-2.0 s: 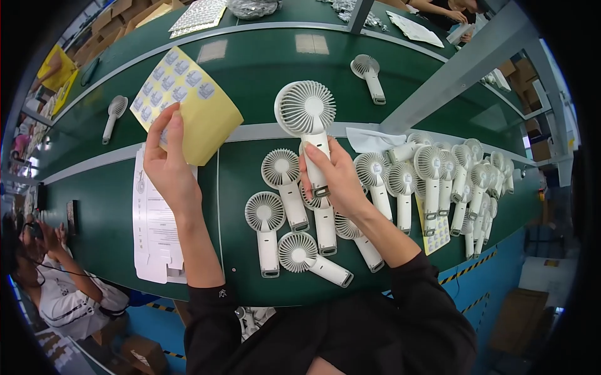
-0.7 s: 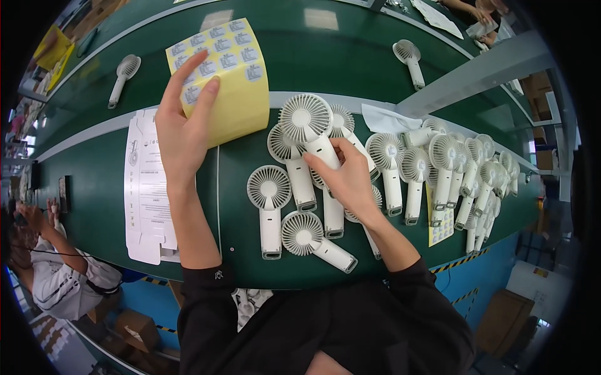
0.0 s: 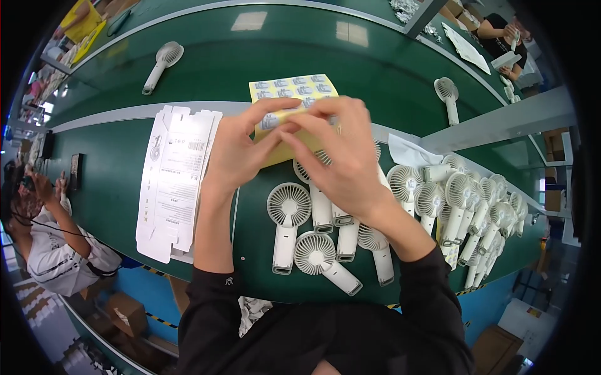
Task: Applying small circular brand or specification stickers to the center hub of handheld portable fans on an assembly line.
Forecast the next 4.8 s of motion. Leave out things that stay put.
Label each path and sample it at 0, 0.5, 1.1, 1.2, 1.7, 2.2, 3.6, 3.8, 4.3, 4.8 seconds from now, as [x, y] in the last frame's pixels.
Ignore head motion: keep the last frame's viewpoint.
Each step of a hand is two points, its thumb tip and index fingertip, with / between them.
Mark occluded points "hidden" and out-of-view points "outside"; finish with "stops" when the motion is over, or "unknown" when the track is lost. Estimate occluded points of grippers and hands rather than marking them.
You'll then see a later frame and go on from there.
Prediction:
yellow sticker sheet: [291, 108] [279, 99] [295, 113] [293, 114] [293, 115] [293, 115] [291, 96] [254, 81] [163, 80] [155, 88]
white handheld fan: [335, 187] [335, 187] [335, 187] [335, 187] [335, 187] [335, 187] [349, 150] [354, 82] [377, 65] [377, 65]
white handheld fan: [163, 65] [163, 65] [163, 65] [163, 65] [163, 65] [163, 65] [163, 65] [203, 57] [247, 54] [255, 57]
small round sticker: [296, 120] [341, 128] [338, 147] [338, 147] [337, 149] [338, 148] hidden [346, 70] hidden hidden
small round sticker: hidden hidden hidden hidden hidden hidden hidden [293, 82] [194, 64] [183, 65]
left hand: [290, 129]/[292, 100] [276, 111]/[288, 78] [330, 142]/[318, 109] [330, 142]/[319, 110] [330, 141]/[322, 111] [330, 141]/[324, 111] [313, 121]/[308, 90] [250, 95]/[247, 66] [137, 116]/[134, 85] [127, 118]/[125, 87]
right hand: [298, 140]/[302, 120] [344, 134]/[347, 127] [344, 150]/[348, 144] [345, 150]/[348, 145] [345, 150]/[347, 145] [345, 150]/[348, 145] [340, 164]/[361, 153] [348, 93]/[360, 97] [242, 59]/[267, 64] [245, 68]/[255, 66]

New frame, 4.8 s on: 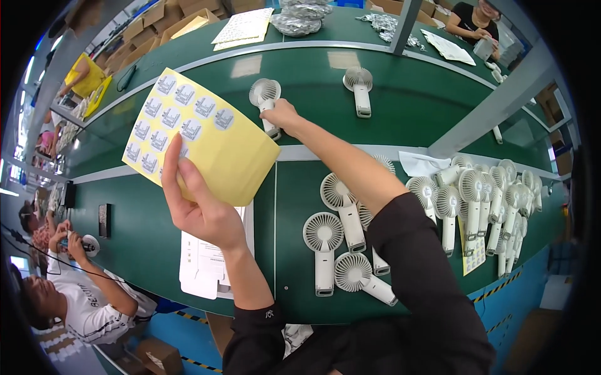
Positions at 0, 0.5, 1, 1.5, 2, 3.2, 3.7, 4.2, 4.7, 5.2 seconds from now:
yellow sticker sheet: [202, 139] [252, 131] [318, 140] [295, 139] [298, 140] [305, 137] [302, 136] [320, 144] [311, 156] [291, 129]
white handheld fan: [268, 103] [356, 112] [372, 148] [412, 114] [437, 134] [392, 147] [368, 174] [360, 190] stops
small round sticker: [224, 118] [281, 120] [300, 124] [315, 128] [317, 132] [327, 139] [327, 140] [346, 150] [336, 141] [346, 140]
left hand: [181, 164]/[173, 137] [248, 139]/[250, 112] [332, 151]/[324, 128] [283, 130]/[282, 117] [285, 131]/[284, 120] [297, 136]/[295, 124] [301, 145]/[295, 120] [314, 153]/[314, 137] [298, 145]/[301, 142] [299, 138]/[281, 119]
right hand: [260, 114]/[268, 111] [352, 125]/[344, 126] [367, 173]/[356, 157] [393, 130]/[392, 116] [420, 147]/[420, 134] [390, 166]/[380, 155] [370, 193]/[366, 187] [362, 171]/[367, 150] [340, 149]/[338, 134] [354, 150]/[356, 140]

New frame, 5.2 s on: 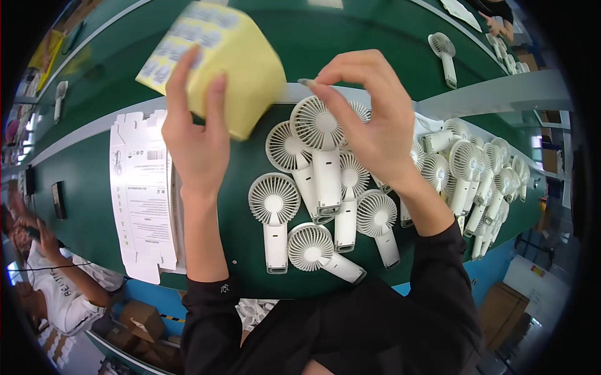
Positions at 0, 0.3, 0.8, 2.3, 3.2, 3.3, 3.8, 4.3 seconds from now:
yellow sticker sheet: [221, 67] [271, 70] [278, 74] [162, 76] [295, 112] [285, 119] [251, 70] [249, 81]
white handheld fan: [323, 148] [323, 148] [323, 148] [340, 15] [370, 27] stops
small round sticker: [306, 82] [324, 121] hidden hidden hidden hidden hidden hidden
small round sticker: hidden hidden hidden hidden [345, 110] [317, 116] [318, 88] [294, 141]
left hand: [232, 80]/[207, 54] [307, 116]/[262, 65] [308, 117]/[266, 72] [168, 81]/[152, 47] [287, 128]/[289, 96] [286, 128]/[289, 101] [254, 102]/[229, 54] [282, 129]/[257, 78]
right hand: [319, 98]/[323, 83] [333, 121]/[335, 115] unknown

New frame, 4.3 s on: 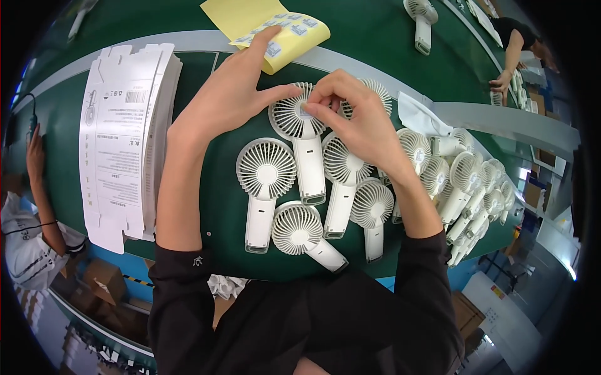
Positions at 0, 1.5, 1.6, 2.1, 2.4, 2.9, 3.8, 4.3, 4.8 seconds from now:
yellow sticker sheet: [268, 30] [267, 29] [277, 26] outside outside outside [278, 4] [330, 37] [320, 12]
white handheld fan: [304, 136] [304, 136] [297, 129] [375, 63] [367, 52] [354, 55] outside stops
small round sticker: [303, 108] [299, 106] [288, 95] [398, 38] [396, 29] [381, 28] hidden hidden hidden
small round sticker: hidden hidden hidden hidden hidden hidden [237, 25] [303, 71] [380, 65]
left hand: [292, 91]/[277, 29] [300, 91]/[284, 33] [306, 74]/[286, 15] outside outside outside [265, 32]/outside [320, 77]/[336, 28] [316, 59]/outside
right hand: [312, 110]/[318, 105] [290, 142]/[324, 135] [289, 135]/[321, 124] [382, 59]/[352, 78] [375, 55]/[348, 65] [355, 77]/[345, 70] outside [339, 83]/[344, 70] [368, 125]/[388, 72]

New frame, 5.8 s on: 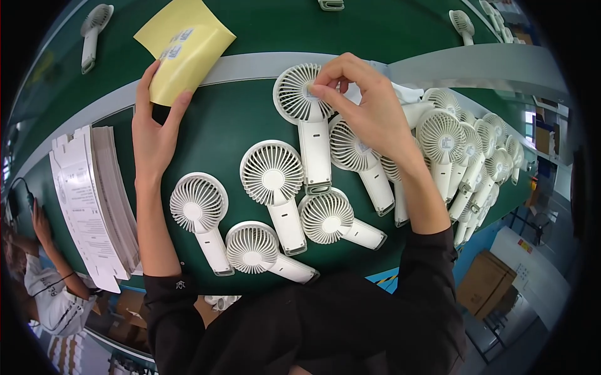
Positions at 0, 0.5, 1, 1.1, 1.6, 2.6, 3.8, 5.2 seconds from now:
yellow sticker sheet: [185, 49] [185, 49] [184, 48] [183, 46] [180, 43] [183, 38] [134, 67] [247, 35]
white handheld fan: [311, 120] [311, 120] [311, 120] [311, 120] [311, 120] [271, 14] hidden hidden
white handheld fan: [94, 33] [94, 33] [94, 33] [94, 33] [94, 33] [94, 33] outside [219, 59]
small round sticker: [310, 91] [310, 91] [309, 90] [309, 90] [302, 56] outside hidden hidden
left hand: [188, 92]/[160, 63] [188, 92]/[159, 63] [190, 93]/[162, 65] [190, 92]/[163, 64] [196, 88]/[163, 59] [182, 80]/[160, 55] [133, 94]/[119, 77] [232, 96]/[241, 64]
right hand: [317, 91]/[322, 87] [317, 92]/[322, 87] [309, 90]/[322, 72] [309, 89]/[317, 66] [330, 99]/[349, 90] [245, 28]/[283, 26] [182, 0]/outside [204, 158]/[189, 120]

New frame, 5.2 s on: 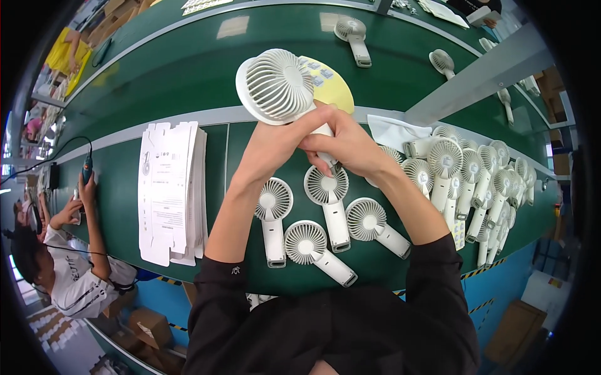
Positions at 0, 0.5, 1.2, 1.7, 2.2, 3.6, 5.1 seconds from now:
yellow sticker sheet: [329, 86] [319, 77] [318, 77] [318, 74] [327, 65] [228, 67] [327, 71]
white handheld fan: [293, 105] [282, 101] [274, 93] [274, 90] [285, 83] [296, 84] [284, 84]
left hand: [323, 110]/[323, 101] [311, 107]/[311, 98] [266, 83]/[291, 71] [277, 84]/[293, 70] [294, 94]/[302, 84] [201, 69]/[223, 52] [284, 87]/[278, 75]
right hand: [301, 143]/[291, 126] [294, 146]/[289, 140] [278, 136]/[274, 126] [282, 122]/[274, 120] [285, 127]/[276, 116] [297, 113]/[311, 100] [277, 121]/[288, 104]

